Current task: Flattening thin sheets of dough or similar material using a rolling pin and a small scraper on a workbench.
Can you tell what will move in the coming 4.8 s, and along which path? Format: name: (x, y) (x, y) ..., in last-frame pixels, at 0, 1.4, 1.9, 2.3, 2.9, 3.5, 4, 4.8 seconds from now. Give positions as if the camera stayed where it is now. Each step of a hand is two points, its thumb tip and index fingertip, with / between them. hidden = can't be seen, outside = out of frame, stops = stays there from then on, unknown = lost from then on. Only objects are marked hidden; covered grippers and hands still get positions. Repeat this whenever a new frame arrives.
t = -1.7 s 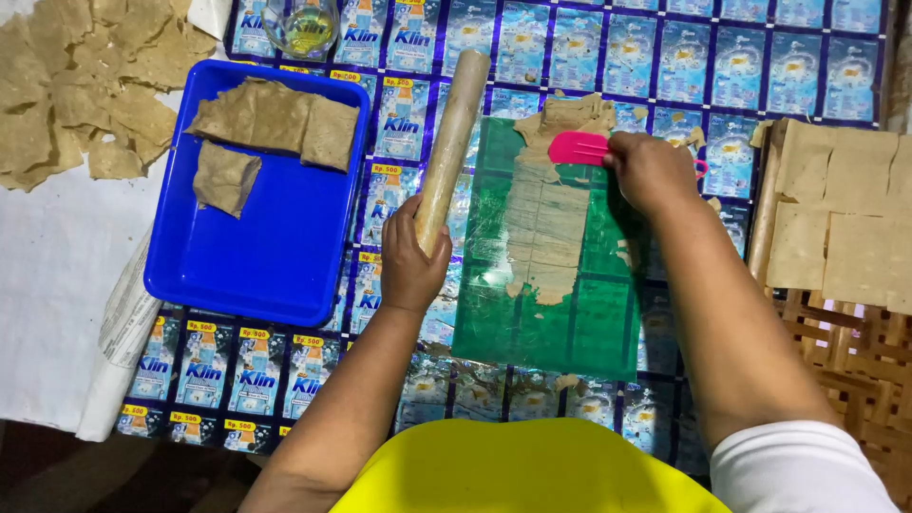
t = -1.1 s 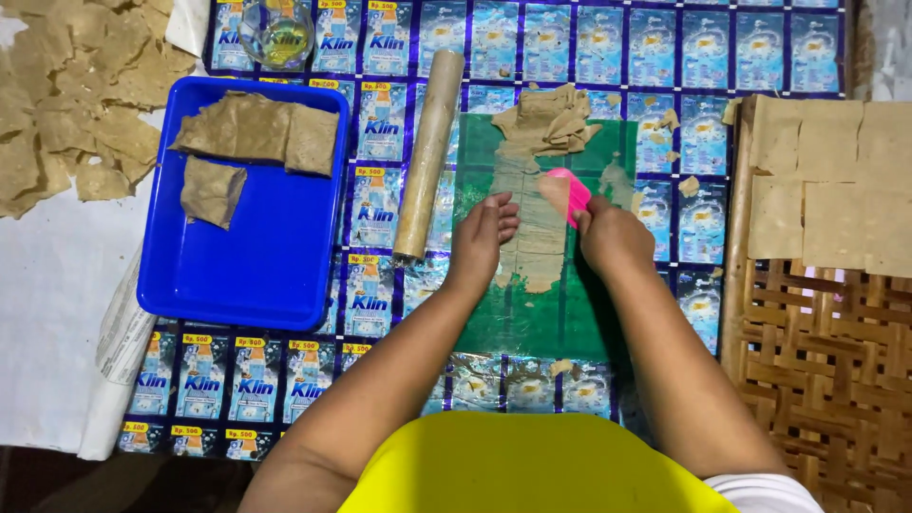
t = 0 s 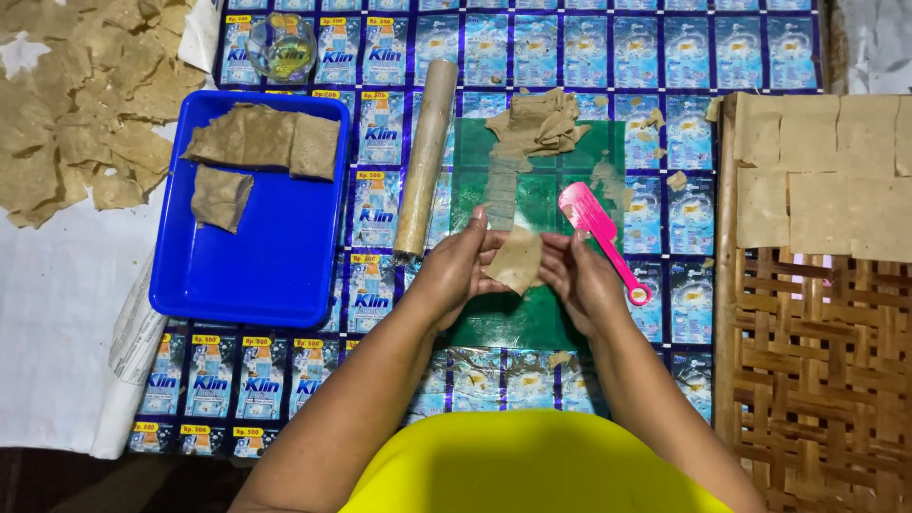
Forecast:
pink plastic scraper: (603, 238) (603, 238) (603, 238) (603, 238) (603, 238) (608, 236) (589, 310) (608, 163)
thin square dough piece: (514, 261) outside outside outside outside outside hidden hidden
left hand: (472, 209)/(515, 240) (631, 294)/(632, 256) (631, 292)/(630, 256) (631, 292)/(630, 257) (627, 291)/(626, 258) (471, 246)/(446, 209) (438, 242)/(425, 209) (484, 179)/(477, 138)
right hand: (580, 234)/(546, 234) outside outside outside outside (603, 283)/(614, 245) (610, 316)/(593, 308) (621, 168)/(613, 176)

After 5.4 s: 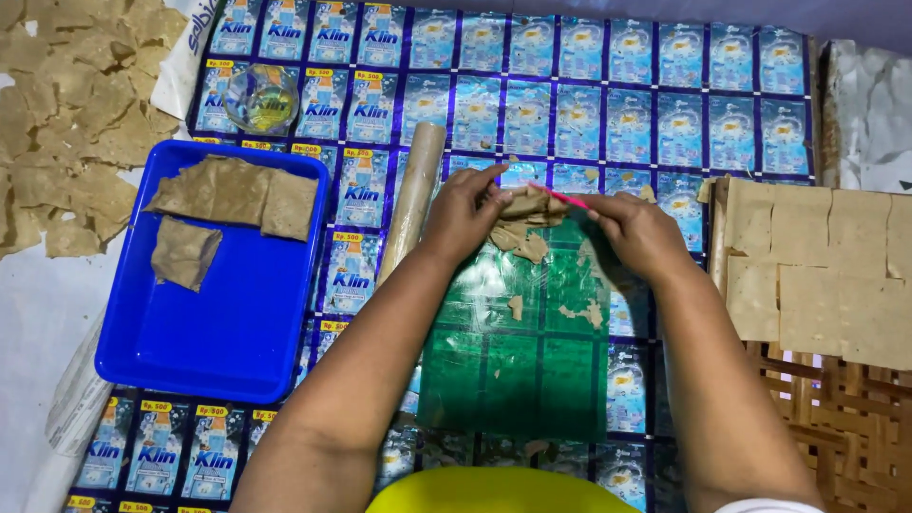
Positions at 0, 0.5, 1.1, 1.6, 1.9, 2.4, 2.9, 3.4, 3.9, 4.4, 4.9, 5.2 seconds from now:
wooden rolling pin: (409, 212) (409, 212) (529, 234) (527, 240) (521, 241) (521, 245) (526, 265) (523, 246) (524, 268) (527, 285) (523, 231) (521, 242)
pink plastic scraper: (577, 204) (524, 334) (529, 361) stops
ragged mass of dough scraps: (524, 217) (527, 252) stops
left hand: (511, 199)/(506, 171) (434, 256)/(390, 207) (497, 259)/(512, 216) (488, 206)/(478, 212) (481, 216)/(477, 199) (475, 206)/(476, 168) (488, 258)/(480, 218) (482, 209)/(477, 180) (485, 258)/(480, 221) (489, 300)/(482, 257) (486, 180)/(472, 141) (478, 213)/(475, 169)
right hand: (593, 213)/(581, 201) (543, 357)/(520, 335) (564, 204)/(581, 214) (568, 214)/(578, 217) (559, 212)/(576, 185) (558, 202)/(574, 162) (550, 268)/(593, 223) (556, 210)/(574, 173) (551, 263)/(585, 219) (548, 313)/(591, 262) (556, 180)/(578, 141) (556, 210)/(577, 172)

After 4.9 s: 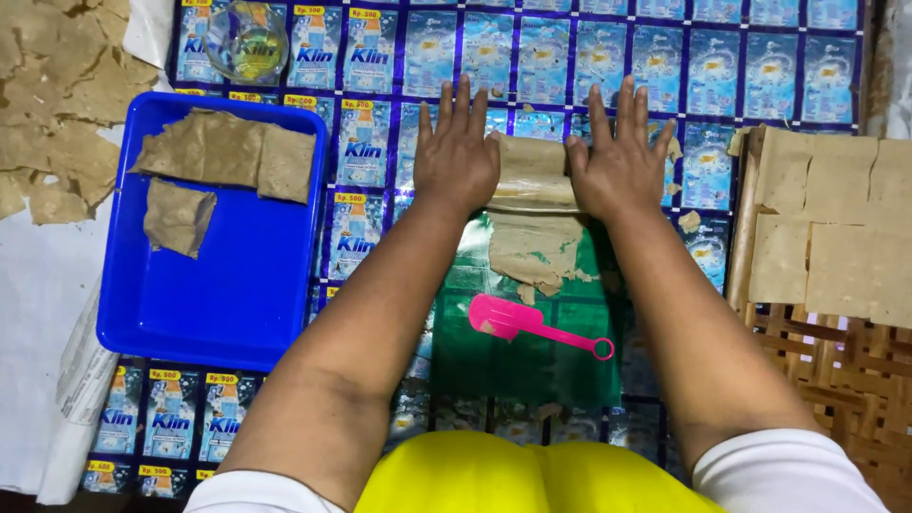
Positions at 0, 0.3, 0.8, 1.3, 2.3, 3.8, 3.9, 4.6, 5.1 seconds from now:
wooden rolling pin: (533, 191) (530, 204) (528, 240) (526, 232) (514, 277) (527, 223) (526, 247) (531, 250) (527, 193)
pink plastic scraper: (536, 326) (536, 326) (536, 326) (523, 351) (508, 355) stops
left hand: (493, 135)/(477, 90) (483, 173)/(481, 122) (474, 248)/(487, 210) (457, 231)/(466, 210) (477, 266)/(466, 227) (491, 172)/(477, 132) (494, 213)/(481, 171) (504, 240)/(493, 196) (487, 127)/(466, 72)
right hand: (572, 135)/(598, 88) (571, 169)/(596, 125) (561, 263)/(588, 211) (515, 358)/(523, 345) (554, 276)/(596, 230) (568, 170)/(595, 130) (564, 207)/(586, 169) (563, 245)/(610, 200) (565, 128)/(598, 86)

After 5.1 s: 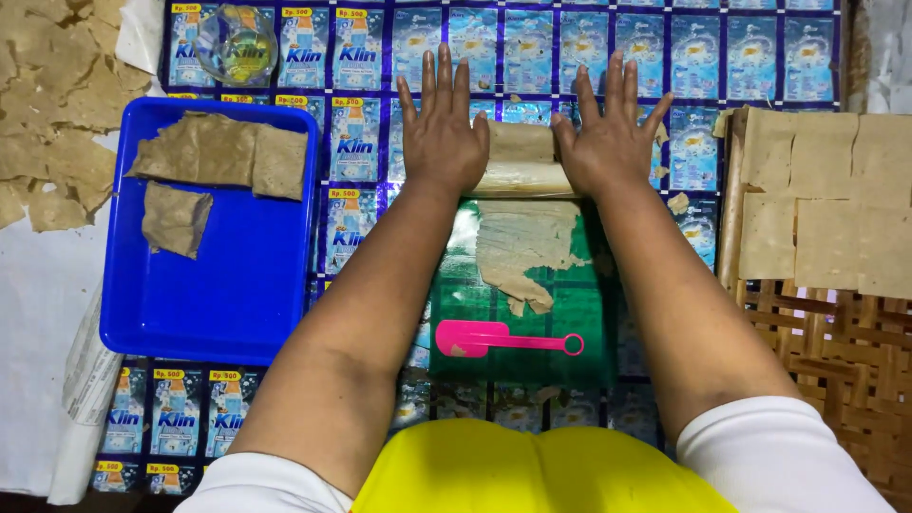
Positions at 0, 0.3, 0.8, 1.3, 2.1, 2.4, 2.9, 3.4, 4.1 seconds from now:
wooden rolling pin: (522, 180) (524, 208) (522, 257) (524, 250) (526, 286) (527, 243) (524, 283) (522, 202) (520, 216)
left hand: (480, 115)/(457, 62) (483, 178)/(480, 141) (477, 275)/(478, 230) (488, 256)/(474, 212) (485, 318)/(470, 267) (498, 236)/(471, 193) (484, 309)/(466, 256) (490, 146)/(467, 106) (479, 186)/(471, 142)
right hand: (556, 112)/(586, 70) (560, 175)/(580, 138) (559, 283)/(593, 231) (554, 265)/(595, 209) (546, 328)/(589, 272) (554, 250)/(597, 197) (548, 315)/(590, 261) (561, 149)/(585, 108) (552, 183)/(573, 140)

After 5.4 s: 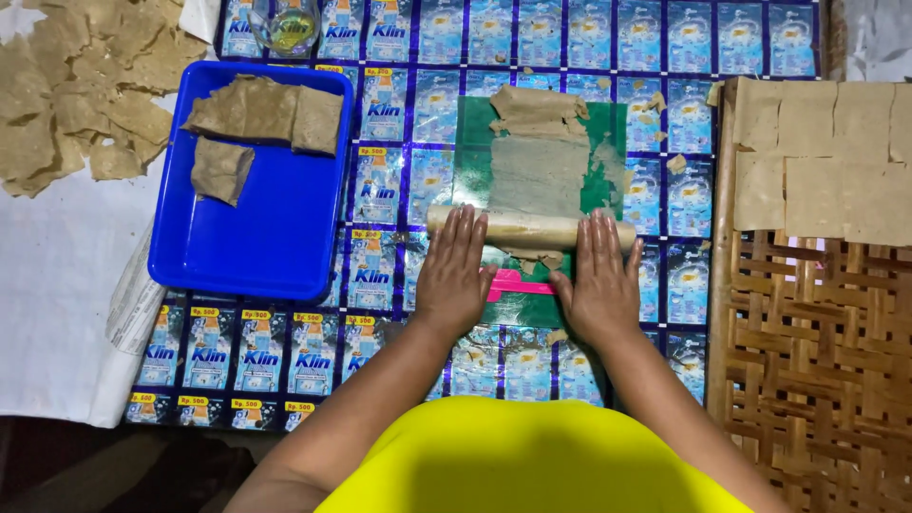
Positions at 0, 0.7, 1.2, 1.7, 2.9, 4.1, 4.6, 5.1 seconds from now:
wooden rolling pin: (530, 229) (531, 206) (532, 158) (535, 201) (414, 190) stops
pink plastic scraper: (516, 285) (516, 285) (516, 285) (516, 285) (540, 337) (627, 170) (562, 167) (632, 226)
left hand: (497, 261)/(481, 218) (503, 212)/(486, 170) (498, 97)/(475, 58) (507, 197)/(498, 161) (429, 260)/(395, 231) (428, 267)/(403, 231) stops
right hand: (550, 272)/(584, 221) (556, 219)/(589, 173) (561, 87)/(587, 53) (567, 189)/(588, 146) (536, 336)/(529, 328) (611, 178)/(611, 178) (548, 180)/(548, 175) (612, 230)/(618, 226)

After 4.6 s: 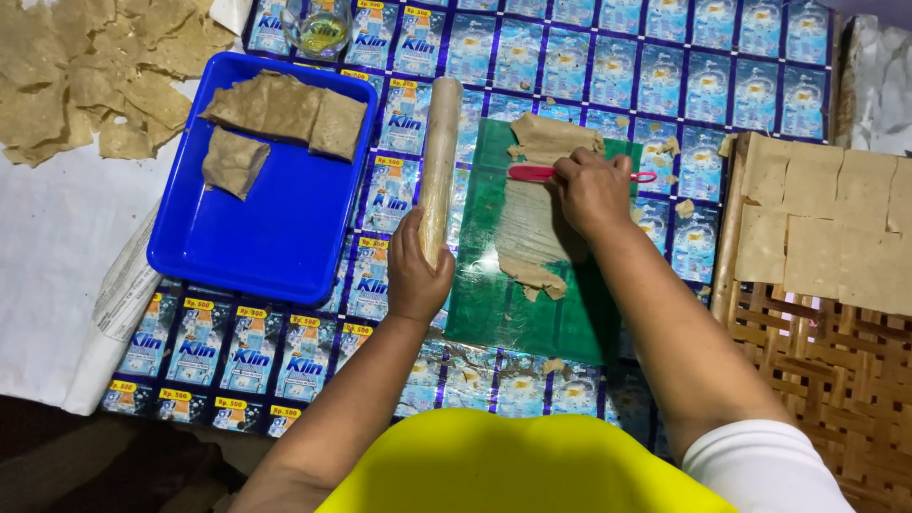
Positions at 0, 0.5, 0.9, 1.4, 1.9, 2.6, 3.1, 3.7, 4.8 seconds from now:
wooden rolling pin: (437, 174) (439, 174) (439, 174) (442, 171) (441, 175) (444, 178) (456, 179) stops
pink plastic scraper: (573, 174) (633, 233) (647, 268) (600, 259) (578, 266) (518, 307) (589, 323) (577, 298) (542, 297)
small dough offcut: (533, 276) (533, 276) (533, 276) (533, 276) (533, 276) (505, 297) (503, 331) stops
left hand: (443, 248)/(423, 213) (444, 248)/(425, 213) (444, 248)/(425, 213) (444, 246)/(426, 211) (445, 248)/(426, 213) (454, 250)/(433, 209) (509, 302)/(515, 283) stops
right hand: (559, 184)/(560, 179) (614, 235)/(619, 233) (631, 271)/(633, 273) (588, 264)/(591, 267) (568, 268)/(575, 268) (517, 317)/(523, 317) (580, 322)/(591, 328) (573, 293)/(582, 298) (538, 295)/(550, 298)

